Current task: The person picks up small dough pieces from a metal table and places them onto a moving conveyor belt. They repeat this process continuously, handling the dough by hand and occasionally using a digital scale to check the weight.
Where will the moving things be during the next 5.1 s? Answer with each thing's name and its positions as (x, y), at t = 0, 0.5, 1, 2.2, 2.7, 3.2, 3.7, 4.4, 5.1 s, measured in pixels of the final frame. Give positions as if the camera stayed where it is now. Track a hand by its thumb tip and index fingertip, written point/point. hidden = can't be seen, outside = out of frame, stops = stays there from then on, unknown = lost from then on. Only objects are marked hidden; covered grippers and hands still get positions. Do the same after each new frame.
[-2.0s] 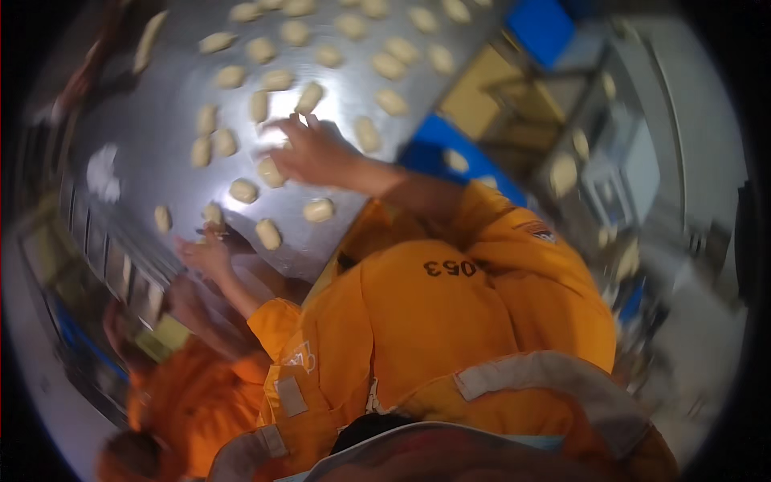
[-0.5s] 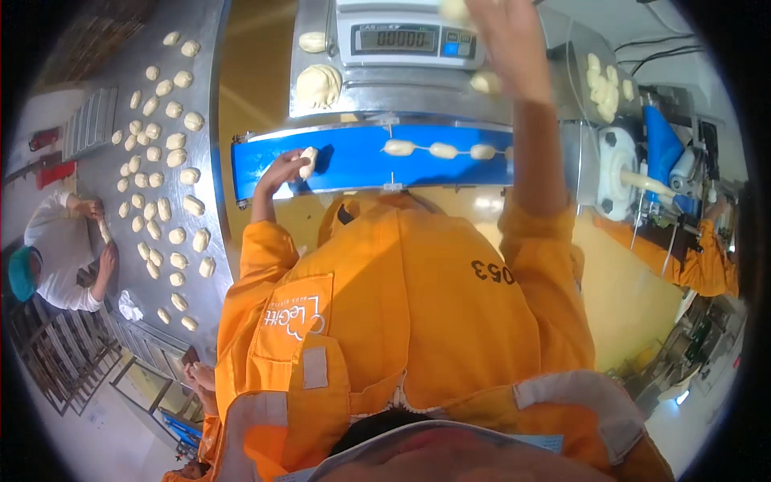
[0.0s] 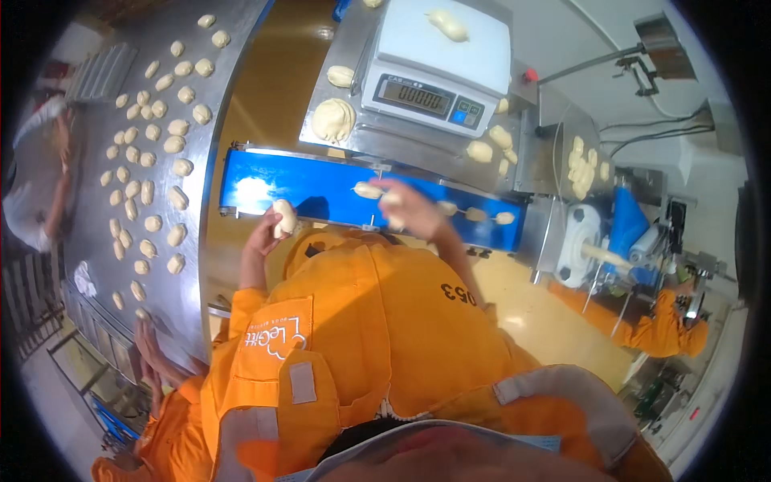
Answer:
small oval dough piece: (447, 24) (447, 24) outside hidden hidden hidden hidden hidden hidden
small oval dough piece: (284, 218) (251, 214) (164, 293) hidden hidden hidden hidden hidden hidden
small oval dough piece: (392, 207) (517, 54) hidden hidden hidden hidden hidden hidden hidden
small oval dough piece: hidden hidden hidden hidden (276, 176) (380, 194) (362, 190) (223, 165) (97, 150)
small oval dough piece: hidden hidden hidden hidden hidden (353, 189) (330, 185) (123, 250) (85, 203)
left hand: (278, 212)/(286, 203) (243, 213)/(250, 198) (158, 298)/(157, 284) (97, 246)/(98, 248) (171, 140)/(151, 136) (294, 198)/(311, 183) (322, 194)/(326, 172) (133, 240)/(138, 230) (100, 196)/(96, 202)
right hand: (381, 206)/(373, 187) (502, 35)/(499, 33) outside (164, 213)/(155, 207) (290, 192)/(289, 166) (383, 197)/(385, 170) (355, 194)/(357, 180) (220, 157)/(215, 156) (96, 150)/(90, 142)

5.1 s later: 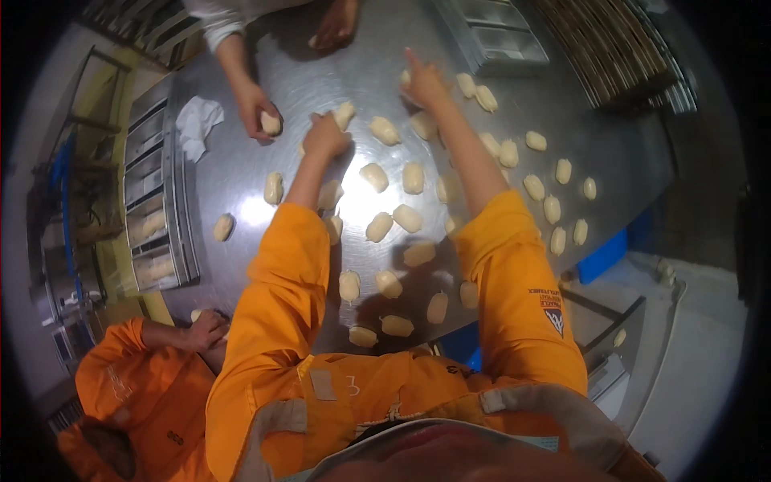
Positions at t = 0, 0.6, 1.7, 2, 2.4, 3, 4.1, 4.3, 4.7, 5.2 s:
small oval dough piece: hidden hidden (494, 435) (566, 457) (601, 424) (601, 424) hidden hidden hidden hidden
small oval dough piece: hidden hidden (487, 404) (481, 386) (452, 361) (461, 377) (291, 306) (251, 317) (249, 256) hidden
small oval dough piece: hidden hidden hidden (559, 460) (552, 448) (578, 448) (547, 180) (536, 177) (503, 171) hidden
left hand: (351, 123)/(333, 110) (463, 154)/(461, 122) (476, 404)/(489, 399) (476, 390)/(482, 382) (454, 360)/(454, 355) (457, 379)/(470, 364) (293, 313)/(280, 295) (259, 311)/(245, 293) (253, 258)/(211, 243) (433, 318)/(440, 289)
right hand: (409, 80)/(412, 58) (489, 379)/(494, 373) (500, 440)/(502, 434) (564, 466)/(574, 457) (555, 450)/(560, 442) (584, 450)/(590, 440) (544, 169)/(558, 169) (555, 123)/(570, 117) (497, 176)/(507, 155) (472, 382)/(484, 376)

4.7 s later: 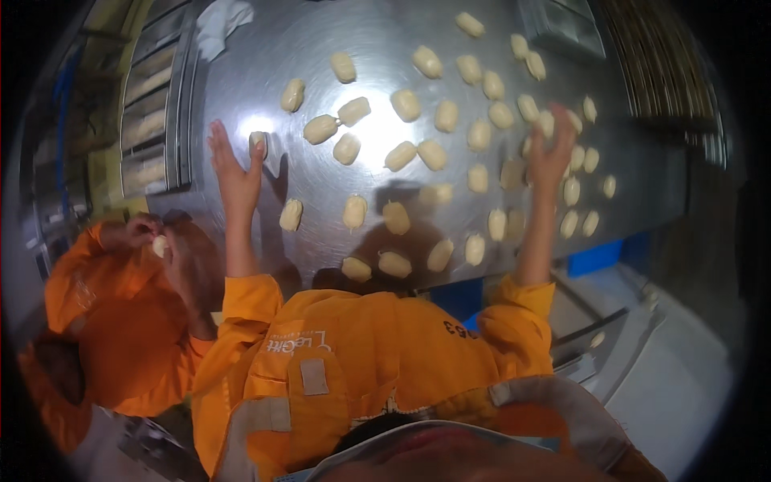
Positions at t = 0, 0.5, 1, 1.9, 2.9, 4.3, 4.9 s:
small oval dough piece: hidden hidden (460, 412) (488, 446) (548, 429) hidden hidden
small oval dough piece: hidden hidden (460, 384) (449, 360) (454, 344) (313, 228) hidden
left hand: (262, 147)/(218, 124) (444, 250)/(462, 218) (449, 379)/(461, 385) (442, 361)/(452, 360) (457, 344)/(464, 334) (317, 232)/(310, 211) (400, 194)/(358, 143)
right hand: (538, 126)/(553, 110) (454, 334)/(467, 331) (461, 416)/(468, 411) (486, 448)/(491, 444) (508, 437)/(509, 430) (432, 41)/(454, 13) (418, 318)/(423, 304)

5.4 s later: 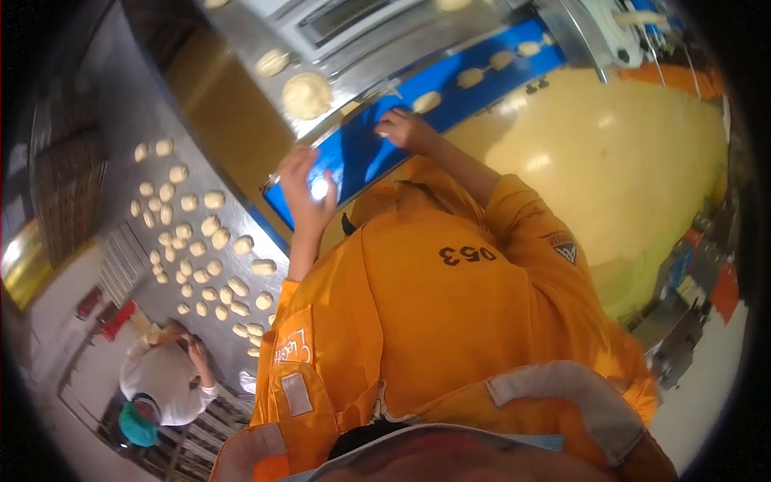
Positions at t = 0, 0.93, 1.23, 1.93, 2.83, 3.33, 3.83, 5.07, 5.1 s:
small oval dough piece: (388, 125) (507, 65) (515, 5) (469, 18) outside (142, 192) (203, 323) hidden hidden
small oval dough piece: hidden (448, 91) (430, 114) (349, 193) (299, 306) (309, 363) (219, 341) hidden hidden
small oval dough piece: hidden hidden hidden hidden hidden hidden hidden (472, 83) (488, 77)
left hand: (325, 172)/(315, 155) (452, 104)/(444, 79) (431, 117)/(427, 107) (346, 192)/(343, 188) (296, 309)/(289, 302) (305, 366)/(305, 364) (221, 341)/(222, 339) (432, 104)/(434, 90) (440, 103)/(443, 89)
right hand: (388, 134)/(376, 126) (508, 64)/(501, 55) (516, 16)/outside (465, 8)/outside outside (143, 201)/(130, 199) (203, 324)/(186, 324) (466, 90)/(463, 76) (481, 84)/(479, 69)

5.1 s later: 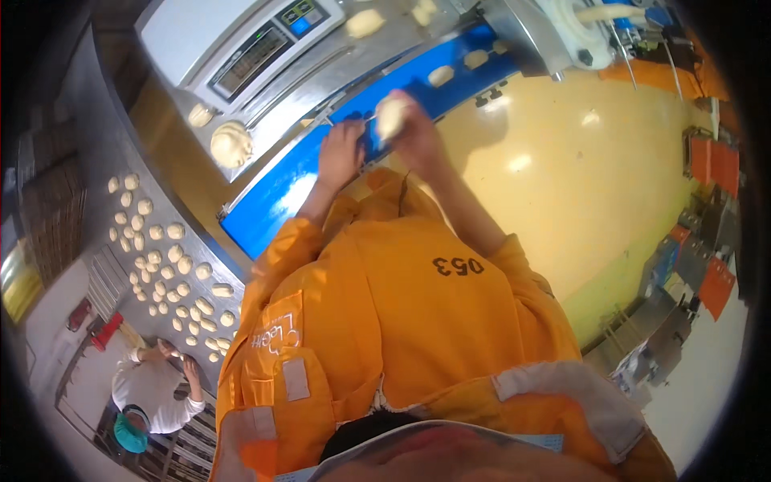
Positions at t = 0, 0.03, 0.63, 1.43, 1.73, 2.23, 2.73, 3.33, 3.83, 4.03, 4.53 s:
small oval dough piece: (390, 117) (408, 109) (432, 83) outside outside outside (131, 179) hidden hidden hidden hidden
small oval dough piece: hidden hidden (376, 125) (310, 200) (281, 229) (248, 281) (252, 363) (269, 359) (243, 345) (229, 292) (235, 156)
small oval dough piece: hidden hidden hidden (344, 28) (355, 148) hidden hidden hidden hidden hidden hidden
left hand: (349, 144)/(350, 129) (359, 140)/(361, 127) (392, 125)/(379, 107) (298, 197)/(306, 179) (268, 237)/(269, 220) (239, 294)/(234, 271) (246, 366)/(242, 358) (265, 358)/(266, 361) (248, 342)/(247, 332) (217, 295)/(219, 278) (220, 152)/(230, 135)
right hand: (377, 130)/(372, 115) (392, 122)/(388, 105) (430, 83)/(427, 82) (347, 29)/(328, 2) (350, 154)/(334, 142) outside (125, 187)/(121, 176) (248, 346)/(237, 354) (240, 358)/(232, 349) (225, 291)/(207, 282) (277, 163)/(274, 158)

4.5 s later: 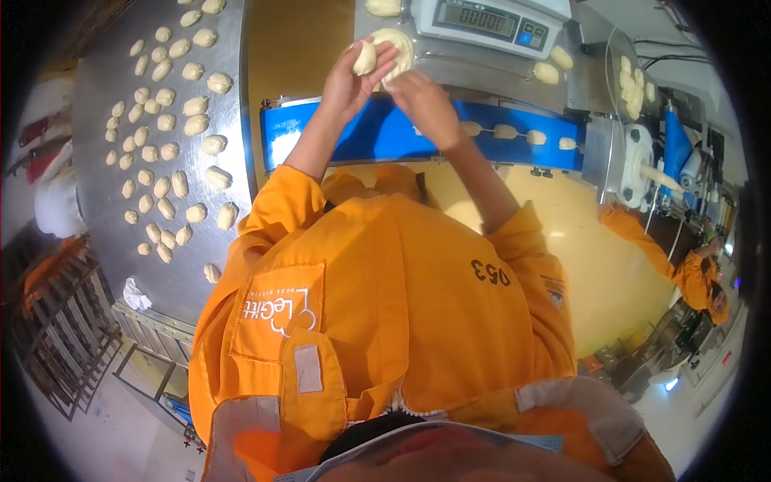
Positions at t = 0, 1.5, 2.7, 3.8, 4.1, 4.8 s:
small oval dough piece: hidden (422, 93) hidden outside stops
small oval dough piece: hidden hidden (355, 142) (185, 272) (161, 285) hidden
small oval dough piece: hidden hidden (524, 129) (241, 208) (172, 260) hidden
left hand: (359, 42)/(375, 38) (356, 147)/(359, 124) (379, 146)/(369, 141) (183, 260)/(190, 265) (160, 284)/(162, 287) (173, 201)/(152, 213)
right hand: (397, 94)/(396, 88) (400, 108)/(411, 86) (540, 132)/(527, 110) (245, 217)/(232, 206) (188, 266)/(172, 267) (312, 175)/(299, 169)

